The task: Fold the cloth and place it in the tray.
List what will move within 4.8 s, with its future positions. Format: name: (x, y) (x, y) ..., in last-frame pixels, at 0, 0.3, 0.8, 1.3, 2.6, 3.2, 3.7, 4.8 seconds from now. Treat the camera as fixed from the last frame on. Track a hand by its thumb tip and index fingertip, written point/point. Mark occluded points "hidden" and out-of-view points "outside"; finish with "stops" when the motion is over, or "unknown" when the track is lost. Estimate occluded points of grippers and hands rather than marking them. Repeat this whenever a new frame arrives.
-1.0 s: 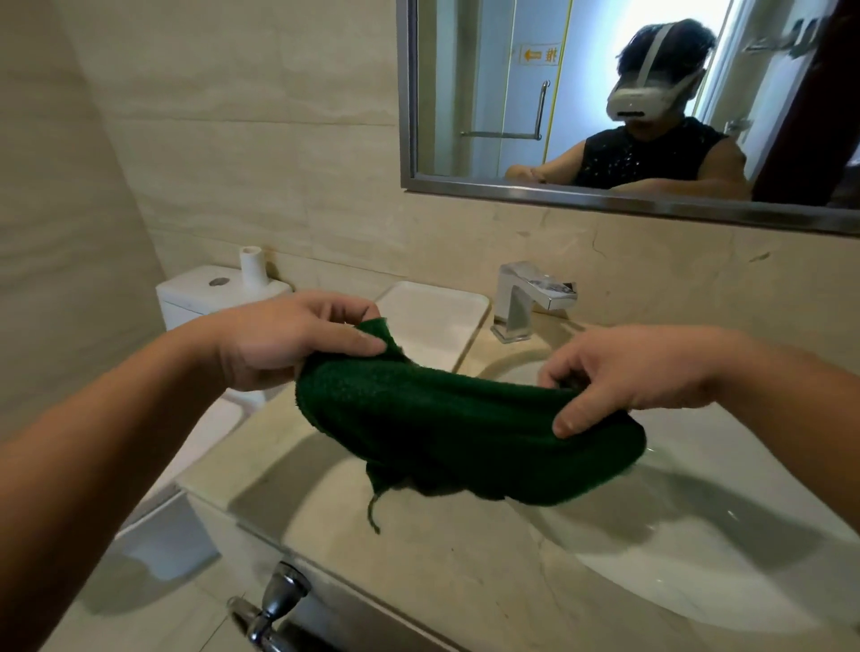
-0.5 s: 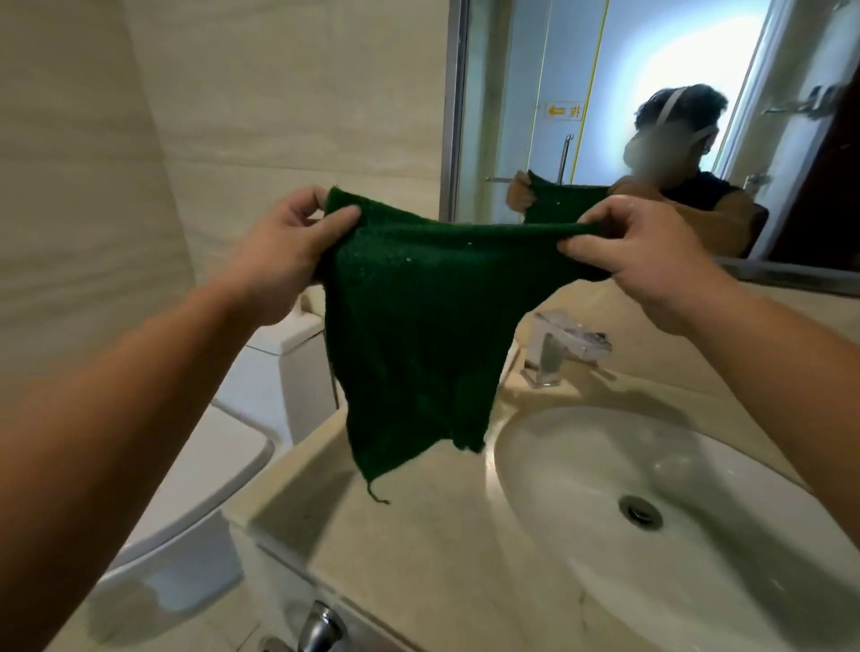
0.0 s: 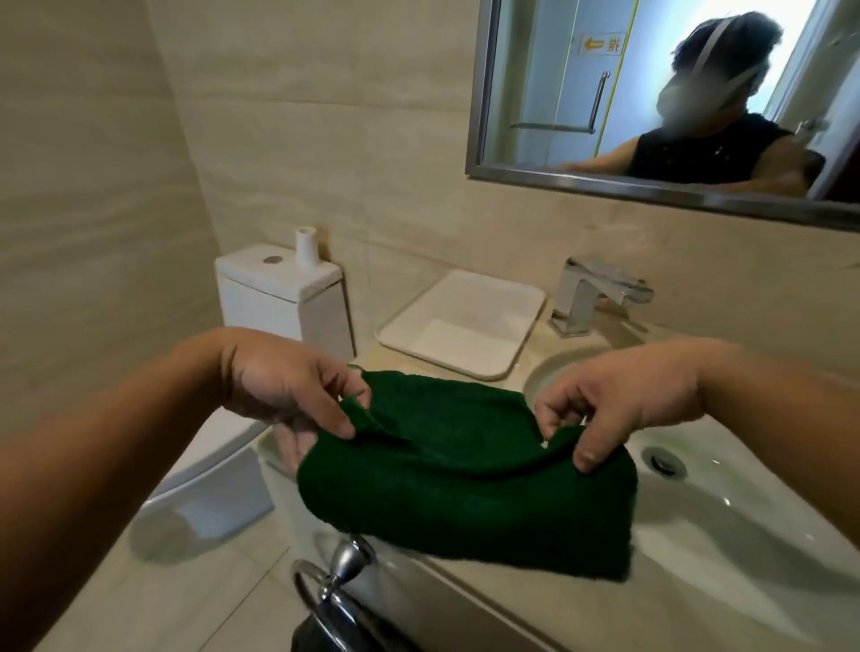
dark green cloth: (468, 481) (453, 445) (449, 442) (459, 432) (450, 419) (475, 414) (445, 319) (470, 452)
left hand: (345, 434)/(360, 442) (352, 372)/(351, 376) (368, 378)/(368, 374) (382, 359)/(389, 347) (568, 499)/(514, 494) (570, 485)/(526, 496) (394, 258)/(395, 256) (385, 420)/(392, 409)
right hand: (580, 470)/(557, 447) (534, 411)/(537, 407) (532, 420)/(532, 411) (533, 380)/(529, 377) (572, 369)/(545, 378) (582, 400)/(569, 409) (559, 266)/(537, 270) (551, 429)/(542, 432)

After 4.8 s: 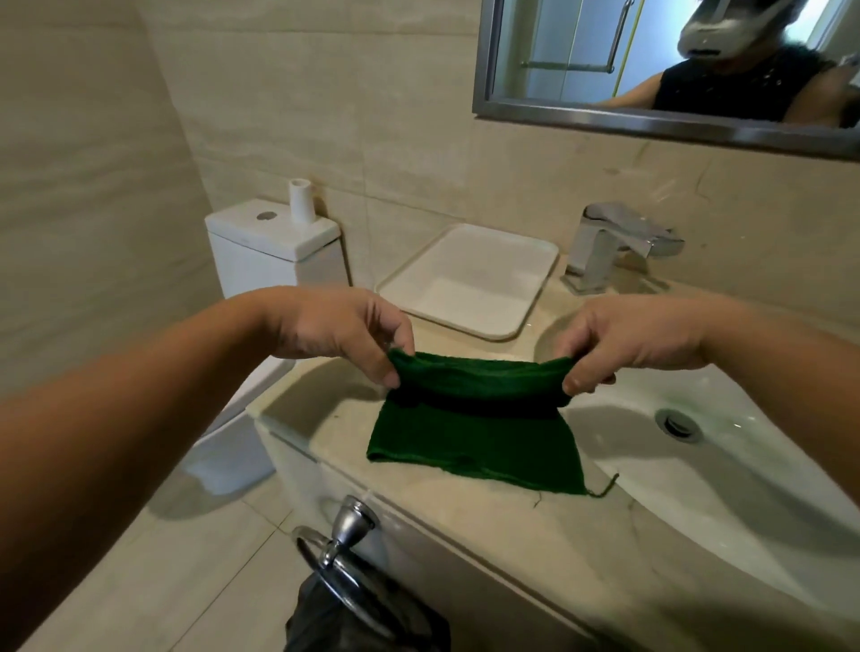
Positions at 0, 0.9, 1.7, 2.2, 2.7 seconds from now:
dark green cloth: (478, 417) (474, 400) (487, 309) (451, 246) (476, 296)
left hand: (387, 383)/(394, 372) (416, 344)/(408, 346) (489, 257)/(483, 250) (464, 193)/(461, 184) (439, 289)/(451, 287)
right hand: (567, 392)/(557, 396) (541, 355)/(545, 361) (540, 237)/(528, 225) (506, 195)/(485, 231) (500, 282)/(509, 289)

